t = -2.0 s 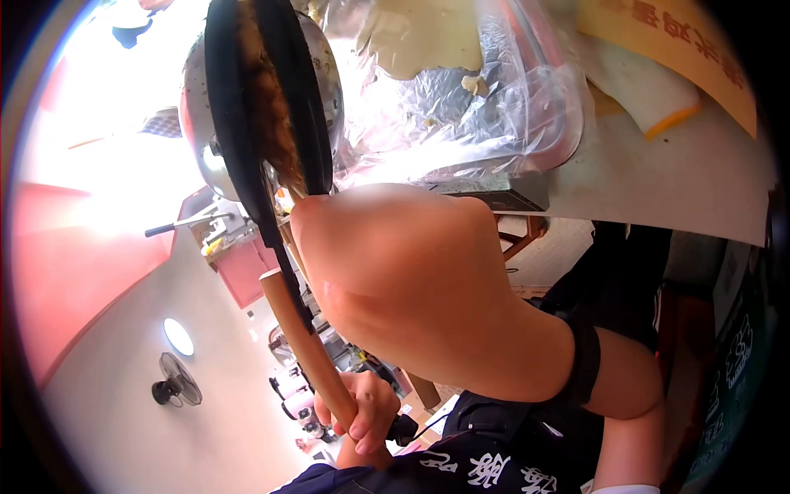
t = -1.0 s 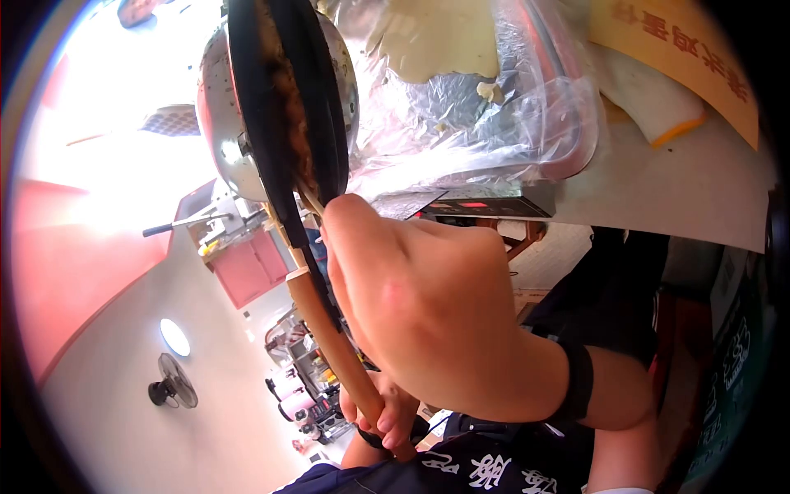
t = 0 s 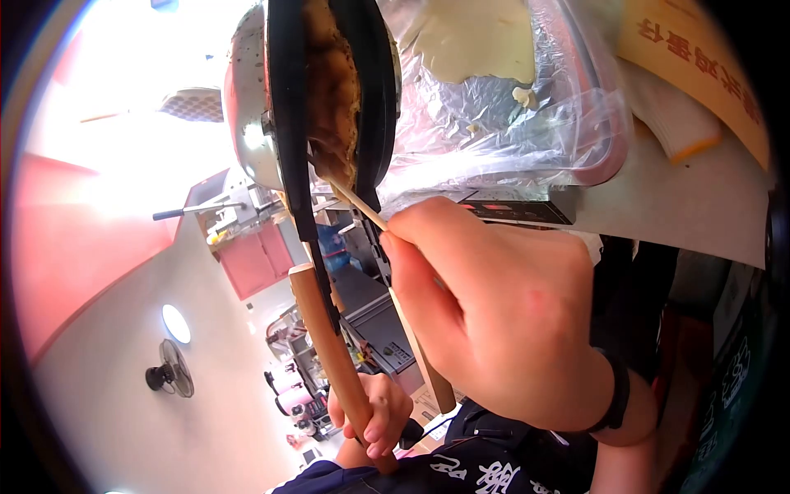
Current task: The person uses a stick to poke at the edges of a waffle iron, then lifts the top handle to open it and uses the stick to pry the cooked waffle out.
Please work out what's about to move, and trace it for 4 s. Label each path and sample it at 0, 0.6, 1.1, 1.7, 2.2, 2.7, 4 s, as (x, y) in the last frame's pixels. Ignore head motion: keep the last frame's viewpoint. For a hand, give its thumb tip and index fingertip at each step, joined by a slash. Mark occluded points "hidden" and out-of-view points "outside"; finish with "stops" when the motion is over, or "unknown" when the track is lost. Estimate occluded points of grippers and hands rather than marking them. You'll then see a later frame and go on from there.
thin wooden stick: (368, 212) (351, 192) (375, 197) (349, 156) (356, 154) (471, 189) (310, 270)
waffle iron lid with wooden handle: (279, 136) (277, 130) (268, 132) (274, 125) (287, 143) (318, 156) (270, 175)
left hand: (338, 429)/(332, 420) (341, 424)/(342, 423) (335, 426)/(335, 421) (346, 425)/(348, 421) (331, 437)/(330, 432) (356, 442)/(350, 431) (393, 433)/(400, 368)
right hand: (407, 238)/(408, 238) (351, 222)/(382, 220) (386, 216)/(398, 223) (369, 182)/(388, 195) (398, 188)/(414, 210) (541, 204)/(545, 203) (327, 297)/(314, 293)

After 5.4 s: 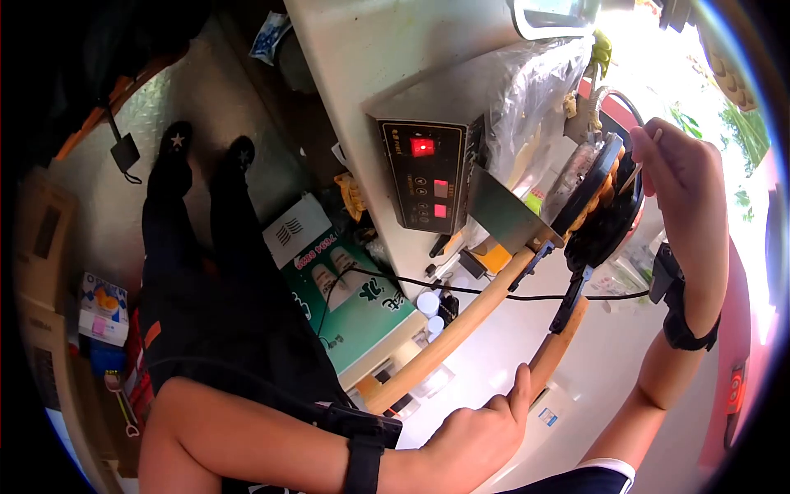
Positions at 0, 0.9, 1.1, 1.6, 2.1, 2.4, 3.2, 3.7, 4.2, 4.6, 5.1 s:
thin wooden stick: (639, 167) (629, 172) (632, 176) (630, 177) (617, 169) (628, 169) (621, 160) (630, 157) (630, 156) (657, 213) (676, 279)
right hand: (633, 130)/(644, 155) (637, 147)/(634, 174) (648, 140)/(647, 169) (644, 152)/(642, 172) (634, 154)/(635, 169) (646, 146)/(644, 159) (639, 151)/(637, 154) (651, 141)/(648, 145) (652, 148)/(646, 155) (634, 177)/(630, 181) (699, 346)/(687, 333)

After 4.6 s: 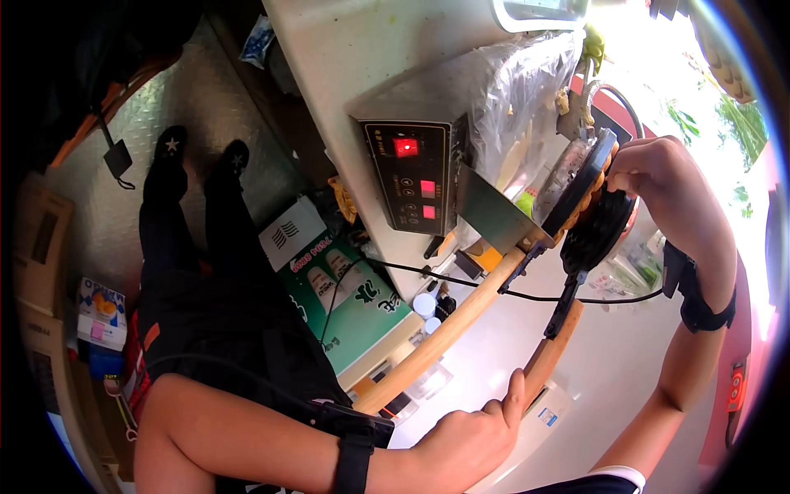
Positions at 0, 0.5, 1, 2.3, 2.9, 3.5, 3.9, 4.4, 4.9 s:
thin wooden stick: (653, 210) (674, 278) (524, 287) (550, 247) (554, 262) (551, 250) (558, 251) (561, 236) (555, 233)
left hand: (494, 435)/(512, 377) (492, 450)/(506, 384) (496, 439)/(509, 373) (485, 443)/(507, 381) (484, 440)/(504, 381) (481, 440)/(501, 380) (482, 435)/(498, 379) (485, 427)/(503, 373) (483, 427)/(497, 370)
right hand: (628, 173)/(623, 177) (699, 347)/(686, 333) (529, 300)/(522, 296) (545, 251)/(542, 245) (545, 265)/(542, 258) (546, 257)/(540, 254) (548, 255)/(545, 251) (546, 249)/(542, 245) (553, 236)/(551, 230)

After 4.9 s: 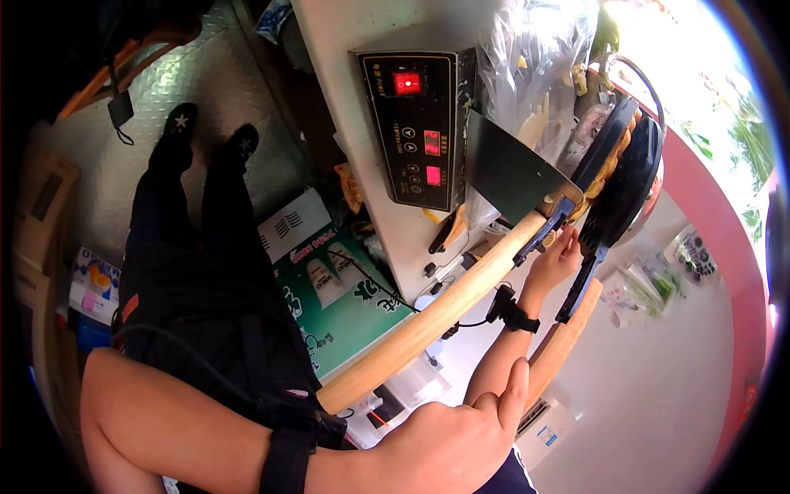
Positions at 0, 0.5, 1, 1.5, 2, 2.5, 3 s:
thin wooden stick: (571, 226) (566, 242) (582, 221) (582, 217) (583, 216) (584, 235) hidden
waffle iron lid with wooden handle: (623, 198) (626, 195) (627, 196) (634, 204) (623, 207) (629, 206) (635, 210)
left hand: (484, 439)/(507, 366) (485, 434)/(516, 366) (485, 443)/(513, 381) (513, 467)/(538, 399) (524, 455)/(543, 388) (525, 462)/(537, 404) (543, 483)/(574, 407)
right hand: (570, 229)/(567, 223) (554, 249)/(547, 246) (571, 219)/(562, 220) (567, 227)/(566, 225) (571, 219)/(570, 219) (572, 243)/(565, 239) (578, 215)/(567, 219)

